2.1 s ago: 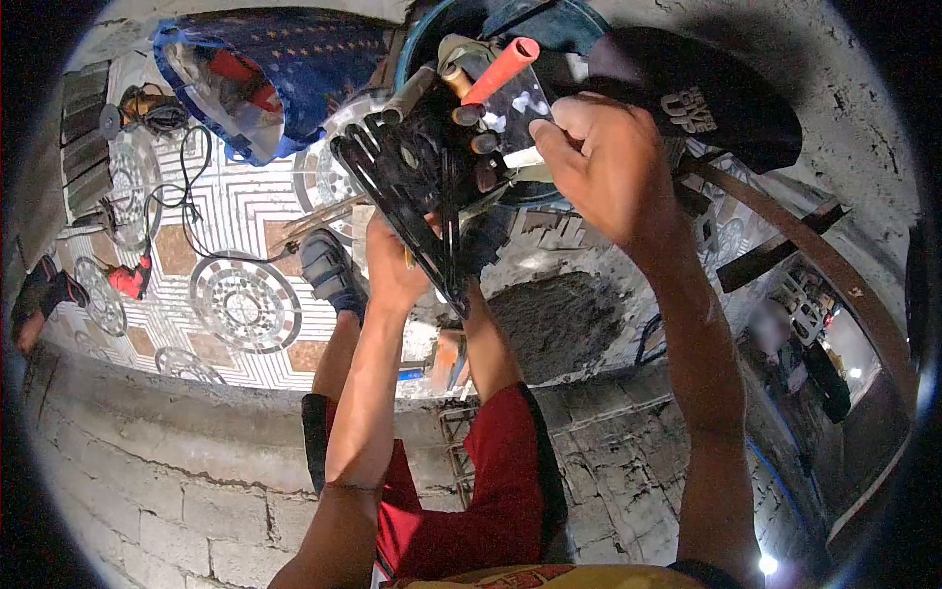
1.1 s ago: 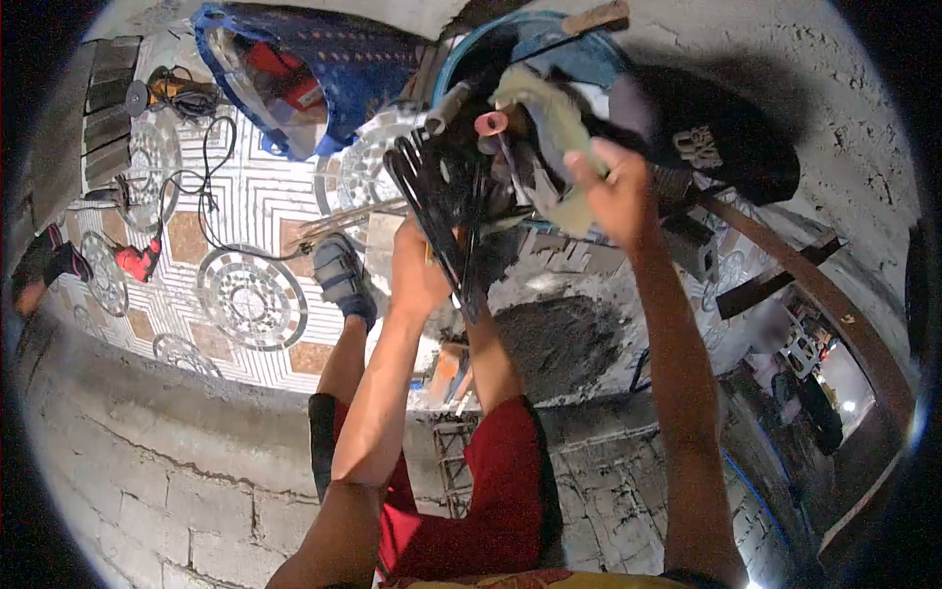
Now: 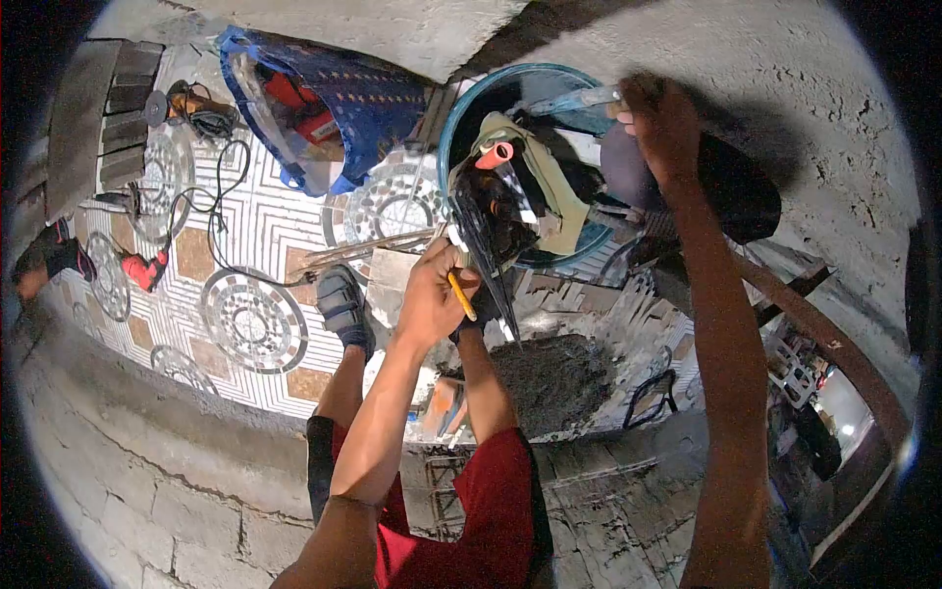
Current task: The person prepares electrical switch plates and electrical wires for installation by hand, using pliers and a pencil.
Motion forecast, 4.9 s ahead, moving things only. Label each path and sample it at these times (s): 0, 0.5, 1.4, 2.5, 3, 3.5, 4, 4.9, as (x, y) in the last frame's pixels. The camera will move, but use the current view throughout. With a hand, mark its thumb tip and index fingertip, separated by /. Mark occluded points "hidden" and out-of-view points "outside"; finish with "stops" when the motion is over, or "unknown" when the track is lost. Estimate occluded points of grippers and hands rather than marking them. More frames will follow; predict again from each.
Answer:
yellow pencil: (462, 296) (456, 290) (426, 282) (532, 325) (547, 333) (497, 308) (454, 287) hidden
olive green tool bag: (523, 184) (527, 188) (525, 186) (533, 175) (526, 196) (527, 184) (523, 200) (533, 202)
gray holed plate with folding rulers: (483, 250) (482, 251) (483, 252) (526, 222) (570, 247) (486, 242) (481, 242) (474, 241)
gray metal rod: (589, 99) (607, 105) (615, 108) stops
red-handled scraper: (499, 158) (497, 154) (546, 191) (546, 193) (592, 204) (546, 188) (532, 181) (487, 129)
left hand: (470, 276)/(459, 280) (469, 275)/(469, 277) (447, 257)/(450, 266) (552, 275)/(524, 281) (561, 300)/(540, 305) (473, 260)/(476, 252) (478, 271)/(486, 247) (440, 249)/(454, 255)
right hand: (622, 95)/(631, 84) (624, 142)/(634, 123) (550, 224)/(561, 224) (553, 234)/(559, 217) (594, 242)/(596, 236) (554, 221)/(557, 213) (535, 237)/(548, 231) (570, 239)/(566, 219)

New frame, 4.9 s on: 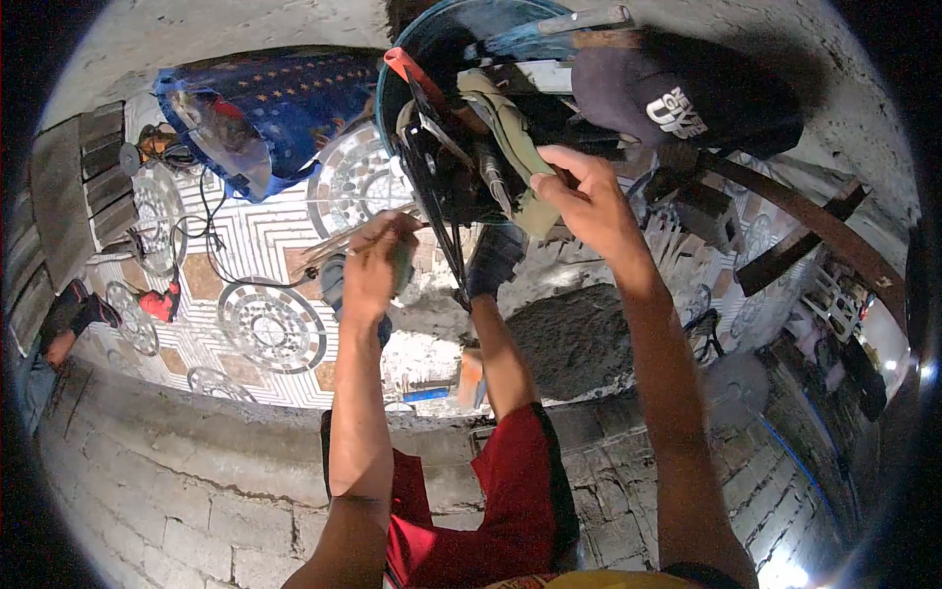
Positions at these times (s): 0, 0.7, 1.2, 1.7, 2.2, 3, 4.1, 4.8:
yellow pencil: hidden (426, 247) (411, 252) (402, 256) (397, 255) (401, 260) (404, 254) (417, 257)
olive green tool bag: (486, 147) (472, 157) (463, 145) (487, 142) (470, 137) (473, 145) (464, 150) (467, 135)
gray holed plate with folding rulers: (431, 206) (442, 217) (460, 179) (427, 166) (460, 186) (468, 168) (518, 275) (406, 220)
left hand: (393, 223)/(413, 226) (421, 232)/(437, 215) (424, 234)/(431, 234) (434, 229)/(442, 220) (422, 232)/(434, 223) (425, 235)/(433, 236) (427, 234)/(432, 238) (436, 237)/(439, 237)
right hand: (537, 181)/(532, 159) (525, 178)/(517, 163) (518, 150)/(511, 121) (434, 250)/(452, 191) (496, 172)/(494, 163) (489, 196)/(504, 184) (543, 308)/(543, 293) (466, 191)/(456, 177)

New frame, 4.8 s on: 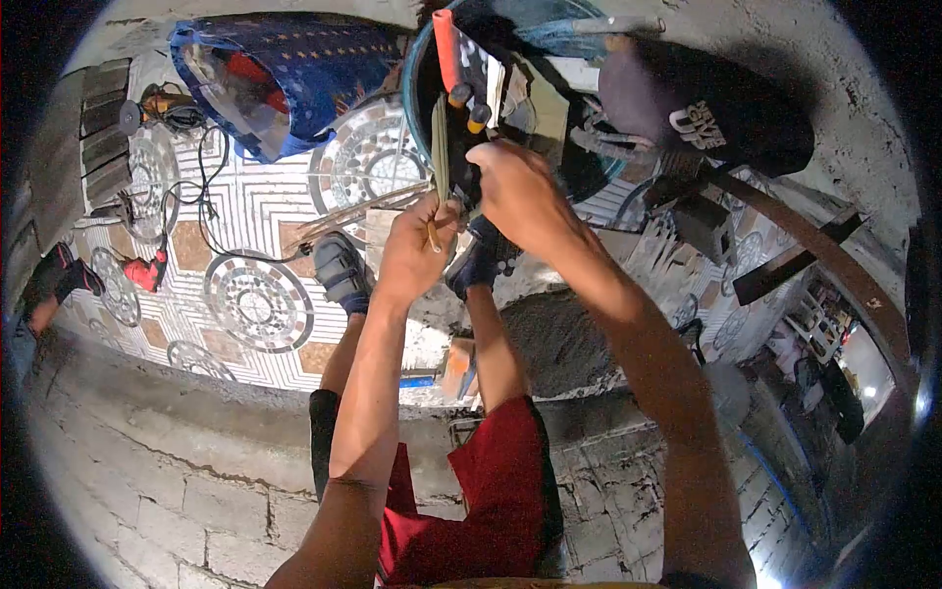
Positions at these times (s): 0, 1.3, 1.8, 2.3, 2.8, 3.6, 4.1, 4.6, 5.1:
yellow pencil: (433, 236) (479, 225) (498, 224) (489, 221) (472, 223) (459, 225) (308, 498) (333, 436) (349, 493)
gray holed plate with folding rulers: (486, 250) (486, 250) (486, 250) (486, 250) (486, 250) (486, 250) (483, 223) (475, 215) (455, 242)
orange and black utility knife: hidden hidden hidden (501, 143) (584, 97) (618, 238) (563, 273) (536, 290) (528, 321)
red-handled scraper: (452, 53) (483, 57) (477, 57) (467, 58) (466, 58) (515, 96) stops
left hand: (455, 216)/(457, 217) (472, 213)/(474, 204) (477, 209)/(476, 206) (471, 201)/(467, 206) (467, 206)/(468, 202) (455, 203)/(452, 208) (471, 556)/(492, 534) (414, 276)/(430, 304) outside
right hand: (492, 173)/(482, 158) (472, 136)/(477, 125) (485, 129)/(488, 129) (528, 141)/(522, 134) (612, 45)/(595, 42) (582, 137)/(594, 126) (509, 241)/(528, 231) (501, 248)/(516, 234) (495, 277)/(505, 261)

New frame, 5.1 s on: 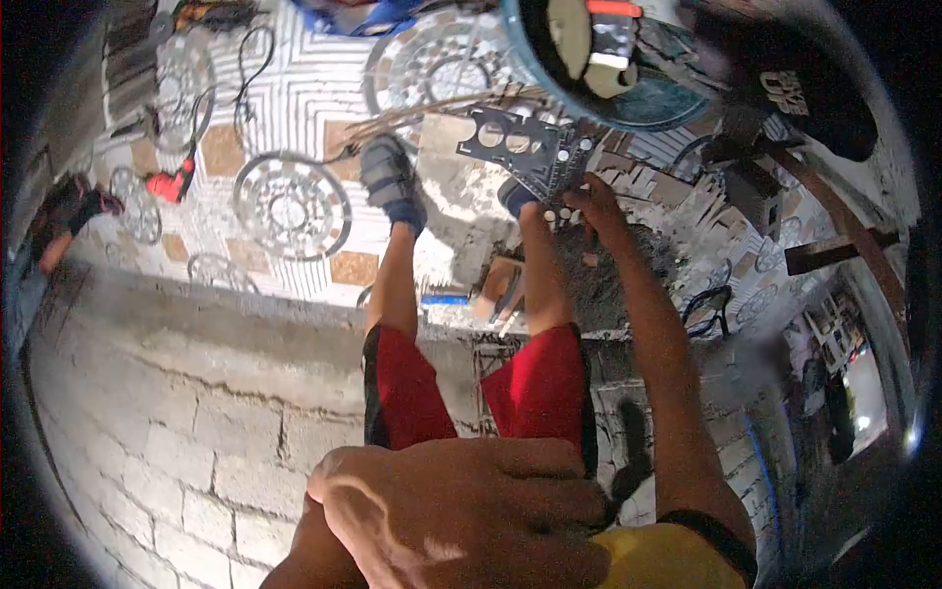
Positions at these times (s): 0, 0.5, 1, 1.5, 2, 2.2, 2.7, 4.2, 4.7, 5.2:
yellow pencil: (409, 408) (389, 428) (409, 429) (426, 214) (510, 185) (538, 90) (628, 28) outside outside outside
olive green tool bag: (589, 37) (589, 37) (589, 37) (589, 37) (589, 37) (589, 37) (592, 3) (581, 17) (596, 10) (587, 9)
gray holed plate with folding rulers: (527, 150) (543, 169) (671, 76) (621, 142) (660, 165) (724, 134) (721, 79) (681, 31) (617, 21) (617, 18)
orange and black utility knife: (590, 243) (647, 317) (745, 277) (715, 312) (716, 315) hidden hidden hidden hidden hidden
left hand: outside/(552, 585) (372, 425)/(379, 409) (400, 431)/(409, 415) (510, 175)/(529, 188) (596, 162)/(582, 184) (601, 91)/(606, 102) (588, 51)/(583, 50) (526, 50)/(523, 52) (563, 52)/(564, 46) (558, 54)/(563, 49)
right hand: (565, 192)/(572, 179) (627, 261)/(641, 258) (762, 190)/(774, 198) (730, 242)/(728, 205) (727, 245)/(708, 235) (775, 228)/(761, 219) (727, 128)/(727, 143) (685, 66)/(688, 87) (609, 47)/(622, 54) (596, 48)/(617, 51)

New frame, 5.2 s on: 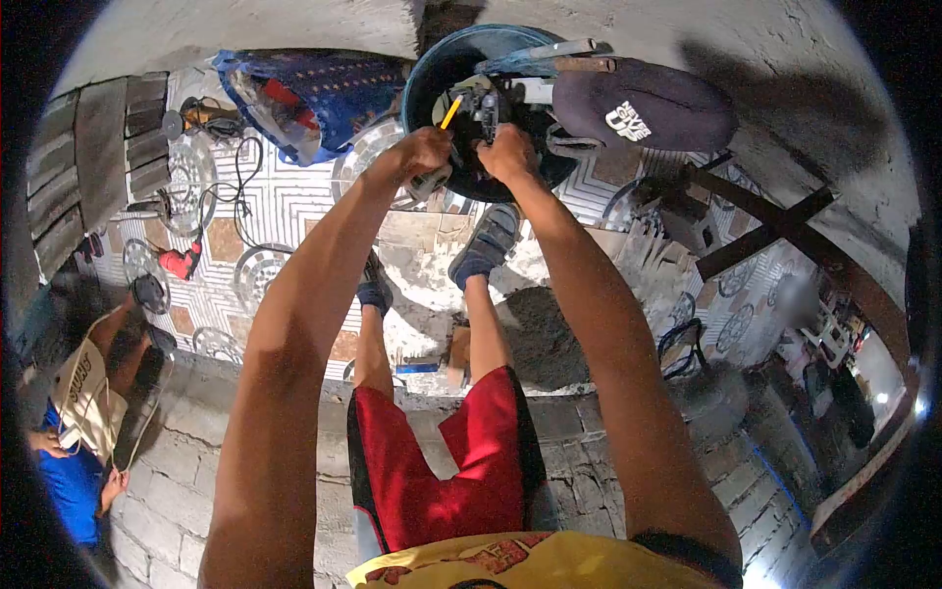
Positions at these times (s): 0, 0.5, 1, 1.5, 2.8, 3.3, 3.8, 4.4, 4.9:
yellow pencil: (450, 112) (364, 414) (291, 524) (336, 207) (343, 163) (338, 178) (334, 151) (335, 167) (355, 163)
gray holed plate with folding rulers: (489, 115) (482, 139) stops
orange and black utility knife: hidden hidden hidden (404, 257) (370, 208) (345, 168) (362, 151) (366, 162) (359, 152)
left hand: (444, 159)/(448, 153) (346, 421)/(353, 409) (294, 545)/(292, 540) (345, 221)/(349, 221) (346, 182)/(378, 174) (352, 187)/(350, 156) (362, 162)/(352, 128) (367, 178)/(356, 135) unknown
right hand: (474, 145)/(494, 141) (493, 374)/(496, 366) (478, 569)/(472, 567) (394, 272)/(399, 260) (361, 233)/(382, 198) (358, 194)/(354, 165) (375, 186)/(375, 162) (379, 195)/(380, 167) (371, 179)/(379, 156)

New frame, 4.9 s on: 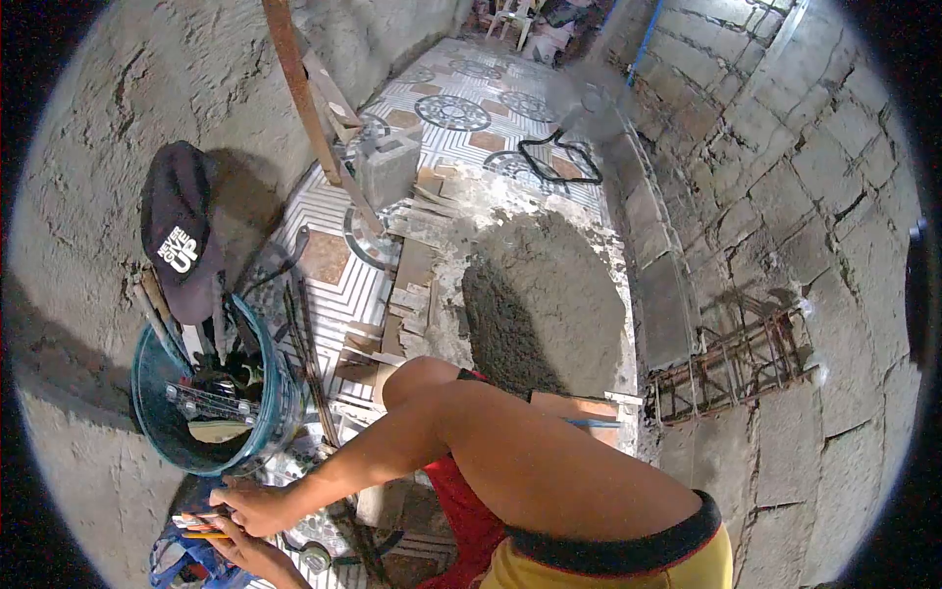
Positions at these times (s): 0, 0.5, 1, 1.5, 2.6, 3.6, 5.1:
yellow pencil: (214, 527) (226, 512) (199, 523) (206, 524) (212, 534) (222, 529) (249, 538)
orange and black utility knife: (203, 518) (207, 493) (199, 507) (198, 507) (194, 513) (200, 502) (216, 539)
right hand: (238, 521)/(217, 504) (231, 508)/(222, 501) (233, 520)/(207, 504) (230, 515)/(201, 506) (232, 510)/(206, 496) (228, 508)/(208, 494) (229, 540)/(228, 530)

